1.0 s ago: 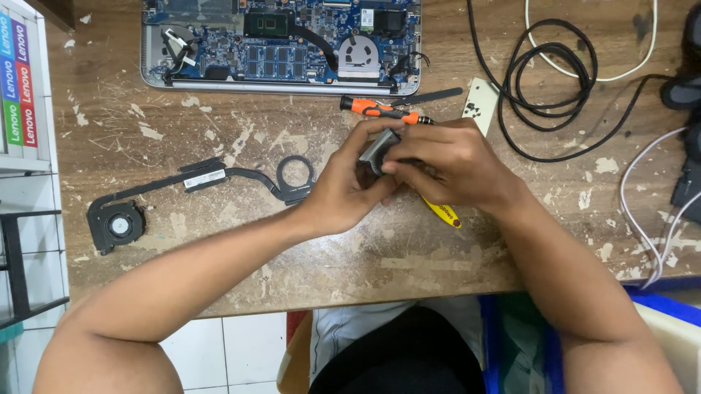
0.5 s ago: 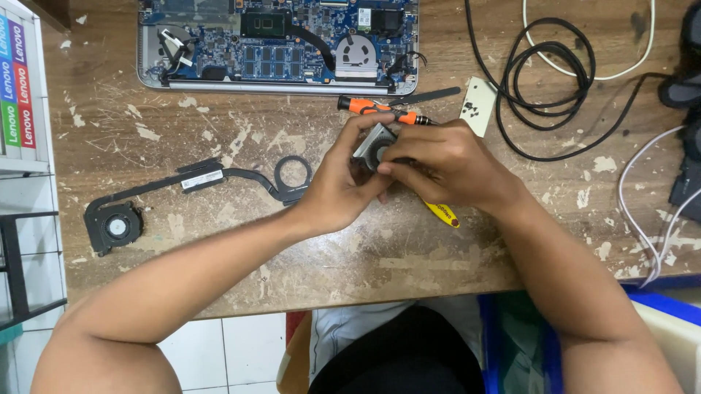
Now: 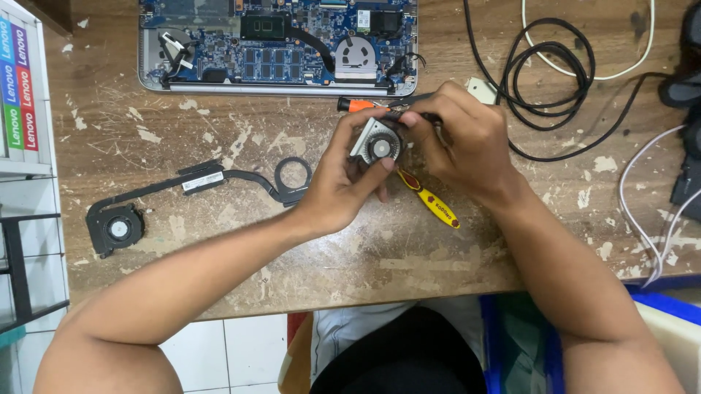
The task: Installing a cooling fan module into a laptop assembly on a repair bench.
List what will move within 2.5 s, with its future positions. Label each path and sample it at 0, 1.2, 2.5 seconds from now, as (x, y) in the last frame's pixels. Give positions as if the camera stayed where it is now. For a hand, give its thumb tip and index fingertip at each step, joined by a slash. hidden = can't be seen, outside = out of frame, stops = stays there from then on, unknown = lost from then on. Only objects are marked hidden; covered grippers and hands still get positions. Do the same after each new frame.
small silver and black cooling fan: (378, 143) (391, 185) (367, 140)
yellow toothbrush: (430, 200) (430, 200) (421, 112)
slim black hand tool: (423, 116) (419, 137) (413, 139)
left hand: (386, 161)/(384, 106) (385, 192)/(391, 175) (373, 151)/(358, 109)
right hand: (408, 109)/(409, 118) (400, 132)/(410, 140) (431, 122)/(434, 128)

